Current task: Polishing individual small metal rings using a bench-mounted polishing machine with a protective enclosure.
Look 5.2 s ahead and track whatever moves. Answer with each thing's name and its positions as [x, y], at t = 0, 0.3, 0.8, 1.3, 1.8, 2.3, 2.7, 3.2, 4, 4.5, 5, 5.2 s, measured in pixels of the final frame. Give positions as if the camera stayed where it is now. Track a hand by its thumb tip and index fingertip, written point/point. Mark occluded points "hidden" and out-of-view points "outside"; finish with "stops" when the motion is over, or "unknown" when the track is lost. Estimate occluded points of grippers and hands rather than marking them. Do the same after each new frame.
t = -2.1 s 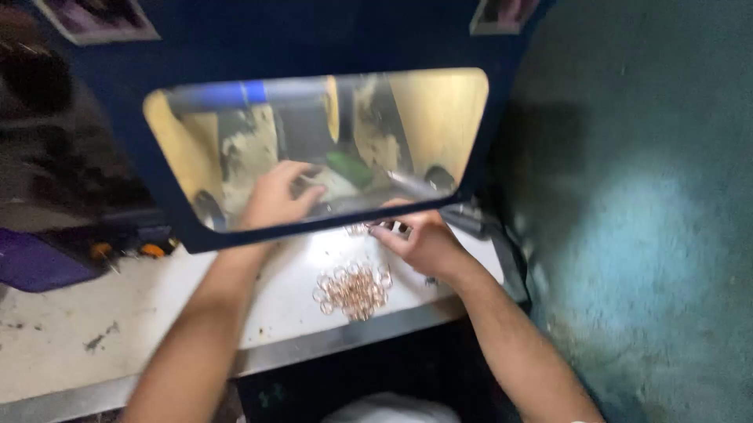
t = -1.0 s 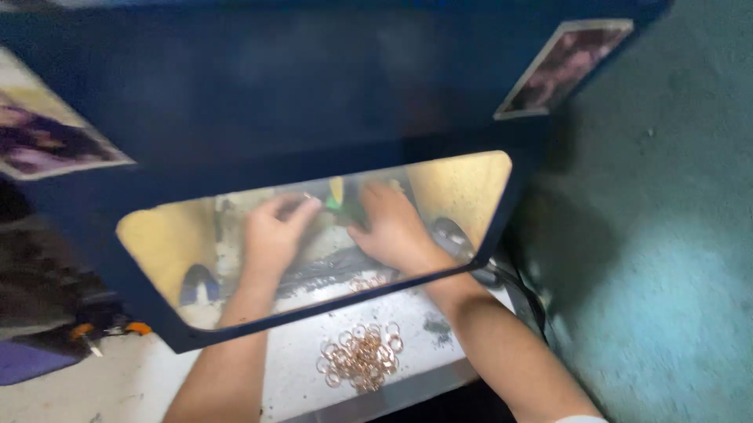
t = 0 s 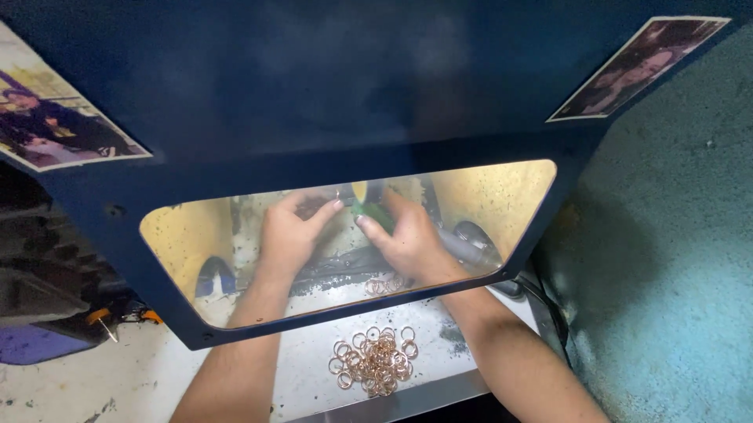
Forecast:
green polishing compound bar: [372, 214] [378, 215] [359, 229] [358, 209] stops
small metal ring: [338, 196] [338, 197] [346, 213] [365, 231] stops
left hand: [348, 199]/[331, 190] [344, 196]/[334, 188] [345, 213]/[342, 203] [362, 232]/[362, 223] [367, 241]/[365, 229] [365, 238]/[364, 229] [364, 237]/[362, 229] [364, 234]/[361, 227] [362, 235]/[360, 229] [363, 236]/[361, 229] stops
right hand: [348, 212]/[359, 196] [350, 210]/[365, 200] [345, 237]/[351, 213] [373, 231]/[371, 226] stops

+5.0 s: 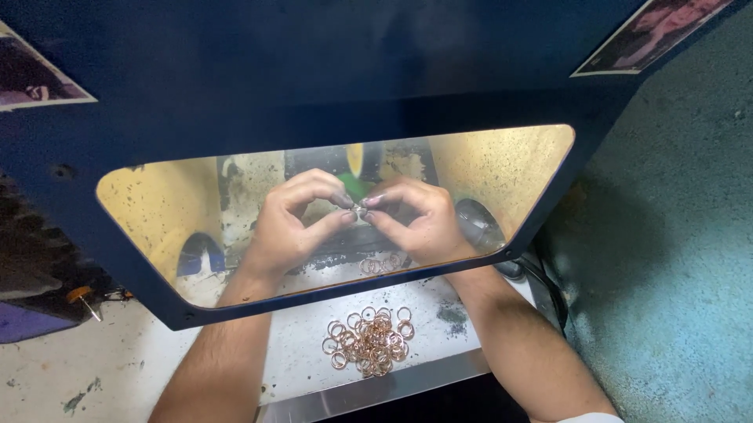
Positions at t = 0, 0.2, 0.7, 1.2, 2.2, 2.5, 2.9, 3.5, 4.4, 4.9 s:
left hand: [357, 213]/[352, 205] [358, 219]/[354, 202] [358, 216]/[356, 208] [356, 213]/[361, 207] [362, 216]/[364, 209] [360, 218]/[358, 210] [367, 223]/[362, 214] [365, 225]/[359, 215] [358, 210]/[362, 209] [363, 215]/[367, 217]

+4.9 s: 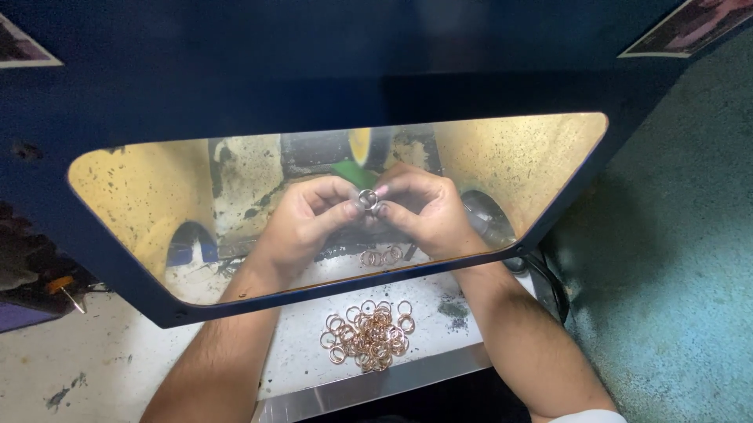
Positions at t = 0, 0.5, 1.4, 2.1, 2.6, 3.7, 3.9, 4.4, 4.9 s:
small metal ring: [367, 200] [366, 177] [373, 188] [367, 182] [371, 201] [368, 172] [361, 168] [367, 183] [365, 170]
left hand: [367, 206]/[371, 208] [365, 179]/[376, 178] [378, 196]/[381, 188] [370, 187]/[376, 182] [372, 213]/[370, 207] [362, 170]/[363, 166] [356, 166]/[358, 163] [362, 186]/[362, 176] [357, 168]/[362, 165]
right hand: [374, 203]/[369, 194] [365, 186]/[364, 178] [377, 198]/[378, 188] [371, 183]/[373, 177] [375, 208]/[375, 201] [373, 173]/[368, 175] [364, 168]/[360, 178] [364, 193]/[364, 190] [365, 177]/[360, 181]

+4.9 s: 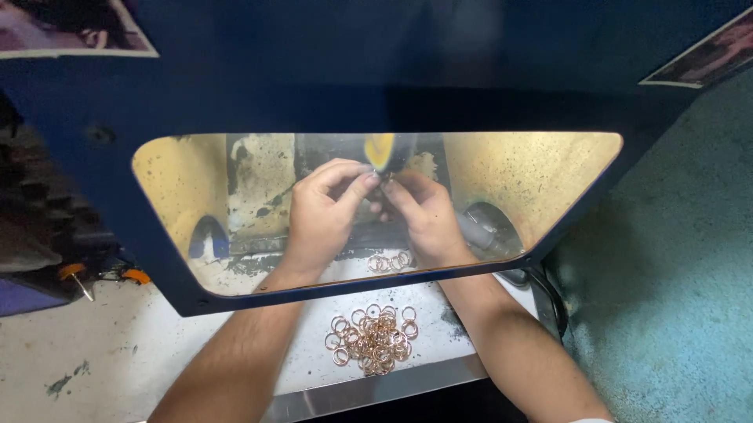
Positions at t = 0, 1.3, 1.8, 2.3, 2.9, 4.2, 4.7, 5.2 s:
small metal ring: [381, 175] [376, 173] [380, 173] [381, 174] [392, 187] [393, 200] [385, 187] [377, 170]
left hand: [375, 172]/[379, 170] [369, 171]/[375, 169] [377, 177]/[380, 175] [377, 177]/[378, 175] [384, 190]/[388, 185] [387, 198]/[387, 193] [382, 187]/[381, 184] [376, 172]/[378, 173]
right hand: [381, 181]/[375, 185] [381, 175]/[376, 180] [385, 170]/[375, 182] [385, 172]/[376, 182] [395, 187]/[391, 183] [395, 196]/[397, 195] [392, 187]/[394, 176] [376, 173]/[374, 171]

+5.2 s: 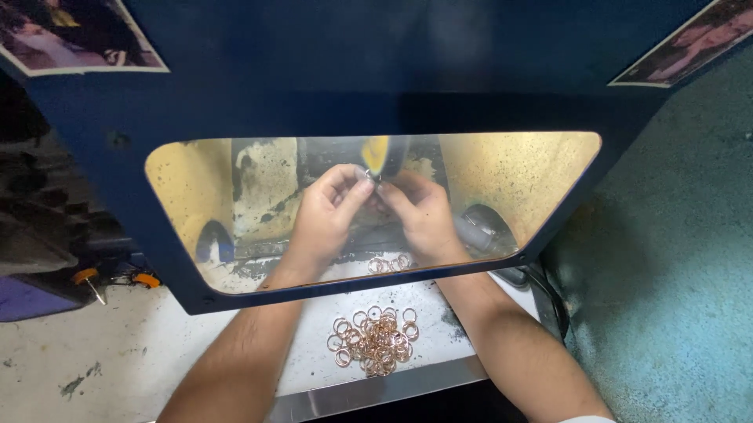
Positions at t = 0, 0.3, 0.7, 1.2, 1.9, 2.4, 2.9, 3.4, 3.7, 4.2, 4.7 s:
small metal ring: [374, 177] [381, 185] [377, 189] [379, 180] [377, 179] [381, 183] [382, 188] [379, 183] [383, 183] [385, 191] [377, 175]
left hand: [373, 180]/[375, 180] [379, 190]/[376, 187] [379, 197]/[372, 192] [386, 187]/[383, 188] [379, 182]/[382, 186] [385, 189]/[380, 185] [381, 195]/[377, 193] [380, 187]/[374, 186] [385, 185]/[382, 184] [384, 194]/[379, 186] [378, 177]/[383, 180]
right hand: [373, 181]/[371, 179] [381, 187]/[379, 186] [377, 185]/[380, 181] [384, 179]/[375, 185] [377, 180]/[373, 182] [379, 186]/[375, 182] [388, 184]/[385, 181] [382, 181]/[379, 180] [384, 187]/[375, 184] [393, 191]/[391, 185] [381, 179]/[376, 179]

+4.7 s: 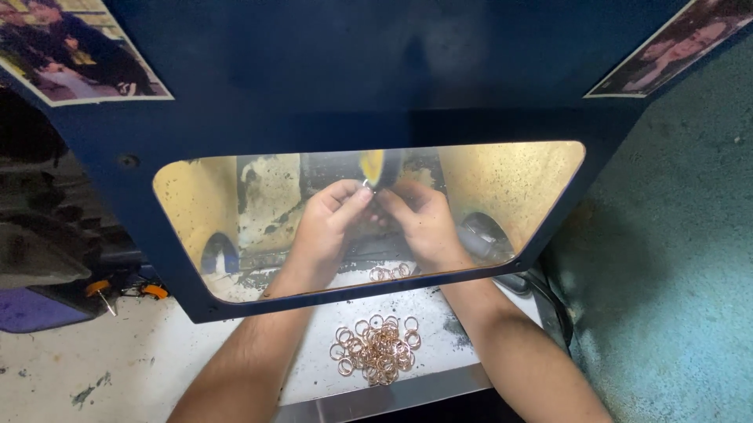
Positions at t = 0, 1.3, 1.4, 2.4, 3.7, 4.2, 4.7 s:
small metal ring: [372, 187] [378, 203] [378, 198] [376, 199] [374, 194] [372, 185] [380, 194]
left hand: [372, 189]/[378, 192] [378, 208]/[371, 203] [380, 203]/[375, 200] [382, 211]/[370, 199] [376, 206]/[369, 201] [370, 191]/[372, 192] [380, 196]/[384, 198]
right hand: [376, 191]/[372, 191] [372, 208]/[376, 198] [377, 200]/[377, 195] [381, 195]/[380, 192] [382, 196]/[378, 186] [380, 193]/[376, 187] [382, 201]/[379, 192]

